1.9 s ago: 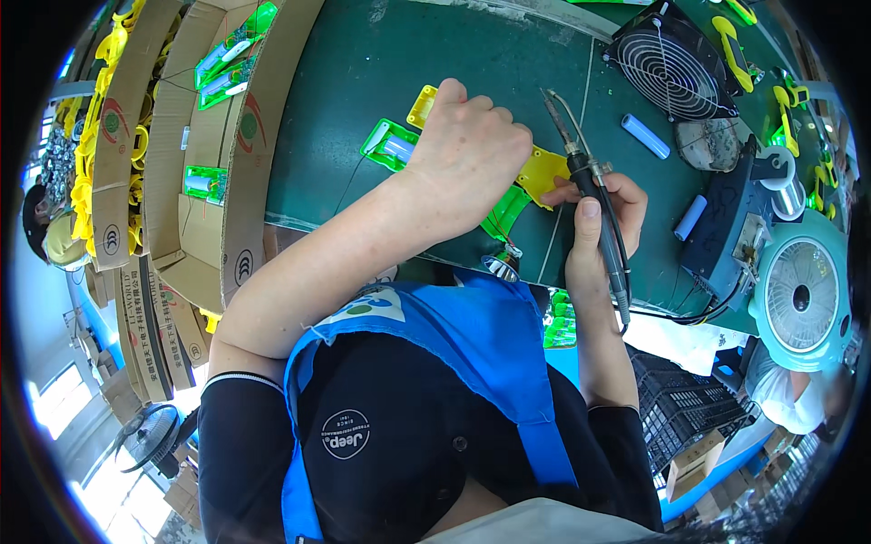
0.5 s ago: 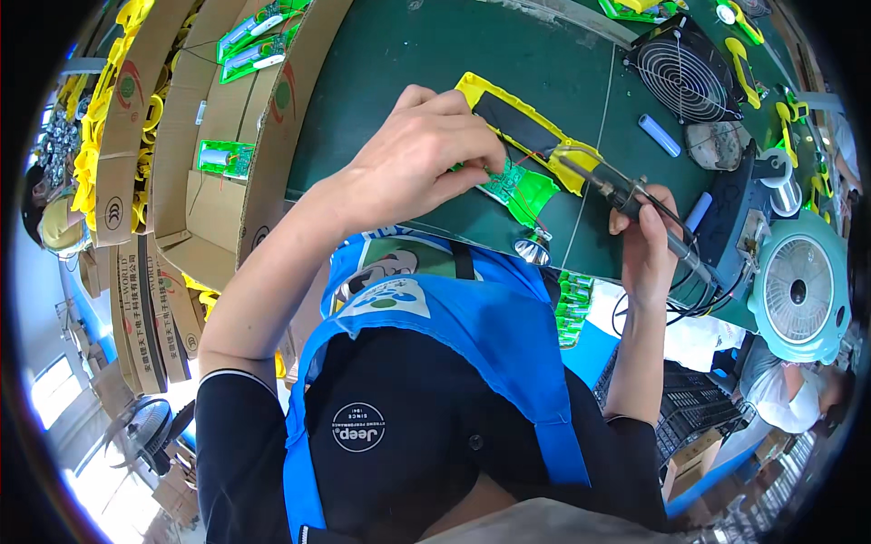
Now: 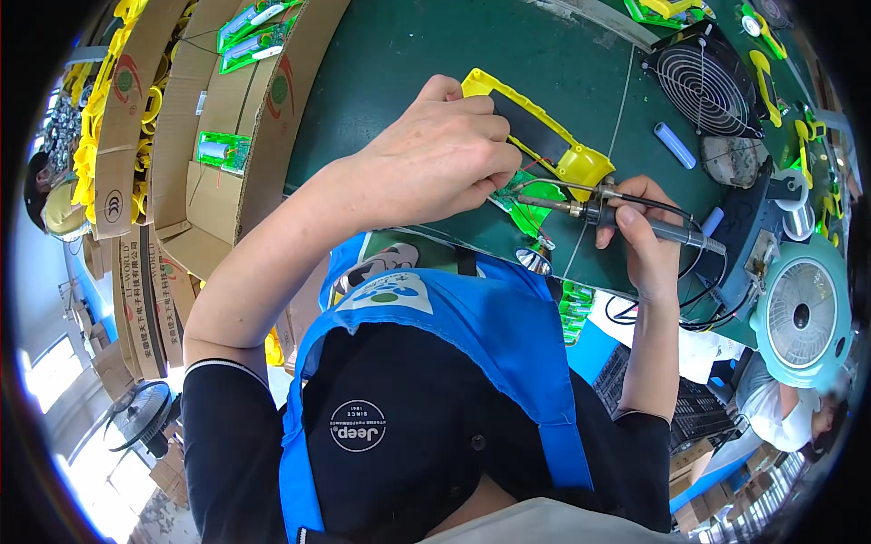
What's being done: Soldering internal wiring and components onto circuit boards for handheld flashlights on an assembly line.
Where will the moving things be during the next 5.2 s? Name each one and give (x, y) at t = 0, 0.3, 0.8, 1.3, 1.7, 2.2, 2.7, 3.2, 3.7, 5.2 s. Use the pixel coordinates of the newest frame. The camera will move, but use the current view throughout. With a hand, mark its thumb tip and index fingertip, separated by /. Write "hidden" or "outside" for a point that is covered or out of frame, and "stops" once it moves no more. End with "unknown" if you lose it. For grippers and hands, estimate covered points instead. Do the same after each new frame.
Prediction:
soldering iron with solder feed tube: (615, 218) (613, 219) (633, 235) (659, 227) (663, 215) (655, 234) (661, 214) (684, 185) (688, 212) (667, 206)
yellow flashlight shell with solar panel: (533, 129) (533, 129) (533, 129) (533, 129) (503, 147) outside outside stops
green flashlight body with battery and circuit board: (501, 193) (501, 193) (501, 193) (501, 193) (489, 185) outside outside stops
left hand: (487, 175)/(485, 176) (489, 170)/(486, 172) (489, 170)/(486, 172) (508, 107)/(524, 89) (431, 176)/(464, 147) outside unknown
right hand: (622, 207)/(614, 199) (615, 208)/(611, 200) (640, 236)/(634, 219) (680, 234)/(665, 215) (692, 231)/(673, 210) (672, 235)/(660, 218) (677, 222)/(665, 209) (692, 208)/(689, 196) (692, 232)/(692, 214) (685, 216)/(674, 196)

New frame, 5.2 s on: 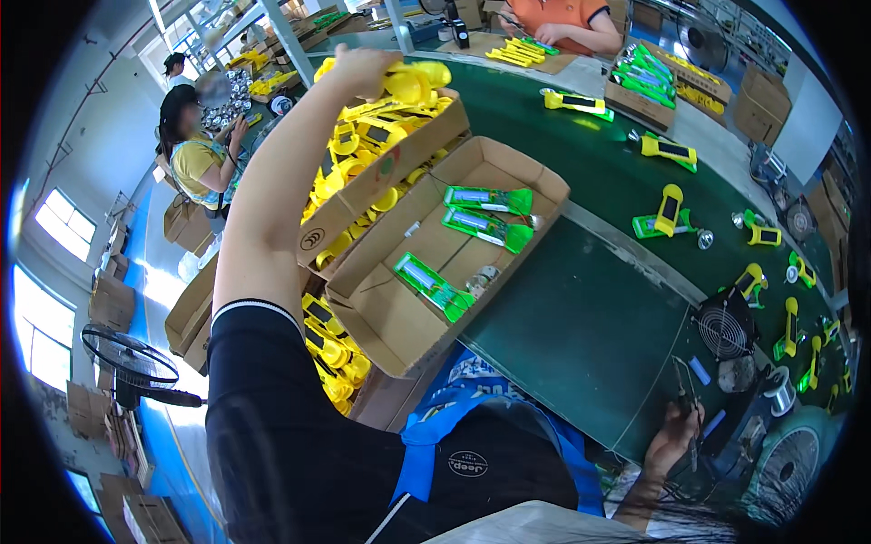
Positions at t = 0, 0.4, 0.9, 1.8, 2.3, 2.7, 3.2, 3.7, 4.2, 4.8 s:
soldering iron with solder feed tube: (686, 408) (692, 413) (692, 414) (666, 385) (686, 355) (714, 401) (668, 426) (651, 439) (646, 438) (655, 437)
bunch of yellow flashlight shells: (395, 79) (572, 185) (618, 281) (621, 274) stops
yellow flashlight shell with solar panel: hidden hidden hidden (623, 354) (628, 329) stops
green flashlight body with battery and circuit board: (489, 200) (489, 200) (489, 200) (489, 200) (490, 168) (607, 355) (610, 369) (576, 375) stops
left hand: (368, 89)/(396, 56) (569, 185)/(604, 165) (648, 303)/(668, 263) (472, 209)/(476, 199) (473, 177)/(482, 159) (579, 343)/(600, 327) (622, 360)/(629, 354) (607, 385)/(613, 381) stops
right hand: (697, 412)/(692, 401) (701, 425)/(698, 411) (704, 419)/(699, 407) (673, 397)/(679, 380) (696, 368)/(696, 352) (719, 425)/(719, 406) (677, 429)/(675, 423) (663, 438)/(663, 436) (652, 437)/(656, 436) (662, 438)/(663, 435)

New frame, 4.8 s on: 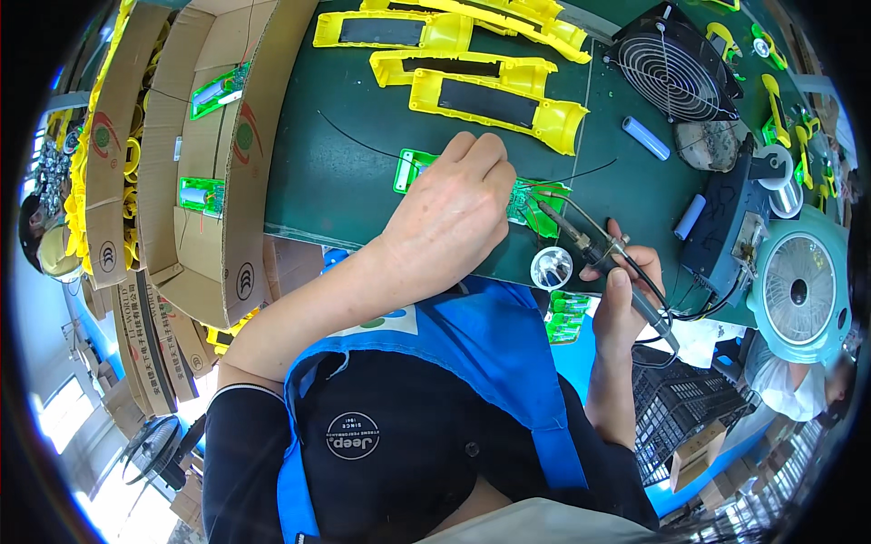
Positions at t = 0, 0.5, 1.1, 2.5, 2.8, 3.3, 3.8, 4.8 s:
soldering iron with solder feed tube: (604, 262) (626, 266) (591, 153) (576, 181) (573, 182) (602, 190) (589, 190) (634, 163)
yellow flashlight shell with solar panel: (495, 107) (495, 107) (497, 108) (512, 160) (512, 160) (512, 160) (512, 160) (517, 152)
left hand: (489, 200)/(492, 194) (483, 200)/(486, 194) (498, 173)/(496, 167) (447, 144)/(450, 142) (446, 143)/(451, 143) (450, 139)/(449, 139) (451, 140)/(446, 142) (467, 207)/(475, 198)
right hand: (615, 267)/(618, 255) (636, 279)/(641, 254) (562, 173)/(594, 139) (574, 172)/(577, 166) (571, 170)/(576, 165) (612, 189)/(611, 175) (599, 187)/(600, 176) (638, 162)/(639, 143)

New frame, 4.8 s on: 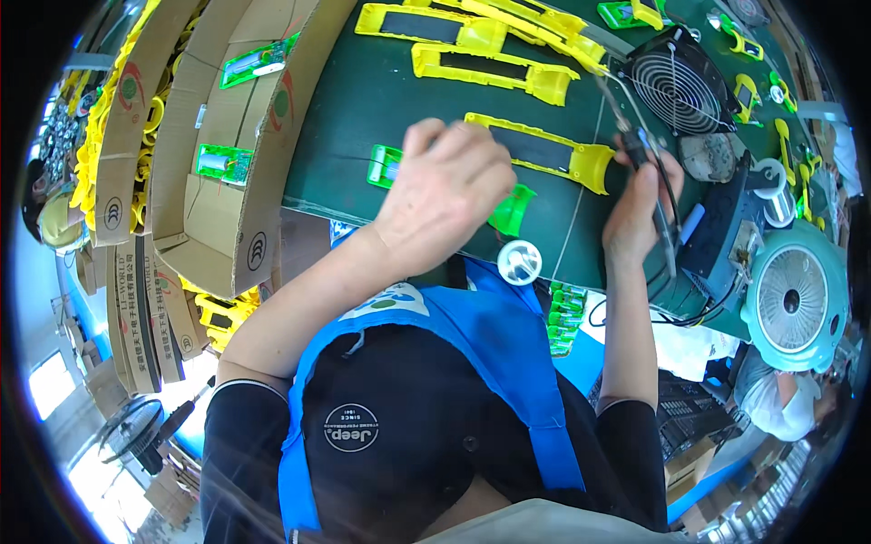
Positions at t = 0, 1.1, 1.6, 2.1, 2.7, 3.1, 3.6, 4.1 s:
soldering iron with solder feed tube: (642, 166) (624, 202) (624, 195) (652, 217) (585, 207) (600, 212) (609, 234) (587, 225)
yellow flashlight shell with solar panel: (538, 150) (507, 162) (507, 162) (507, 162) (504, 160) stops
left hand: (492, 193)/(502, 184) (503, 165)/(504, 164) (501, 173)/(506, 171) (502, 173)/(510, 166) (506, 171)/(508, 166) (369, 155)/(375, 138) (454, 195)/(458, 189) (462, 203)/(465, 201)
right hand: (646, 165)/(647, 150) (634, 191)/(627, 186) (620, 189)/(620, 181) (664, 220)/(658, 204) (567, 215)/(593, 195) (586, 224)/(609, 204) (623, 233)/(617, 214) (593, 214)/(588, 206)

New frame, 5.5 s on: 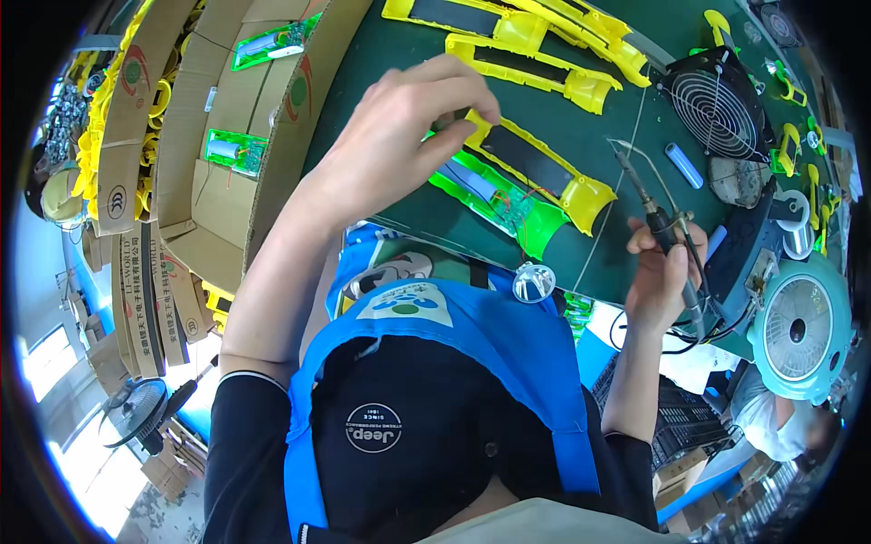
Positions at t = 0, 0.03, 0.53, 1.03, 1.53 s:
soldering iron with solder feed tube: (663, 231) (656, 229) (600, 213) (590, 196) (590, 197)
left hand: (472, 151)/(491, 143) (473, 138)/(491, 129) (485, 129)/(483, 125) stops
right hand: (677, 247)/(669, 223) (672, 245)/(666, 221) (616, 217)/(618, 206) (597, 192)/(599, 183) (597, 192)/(601, 183)

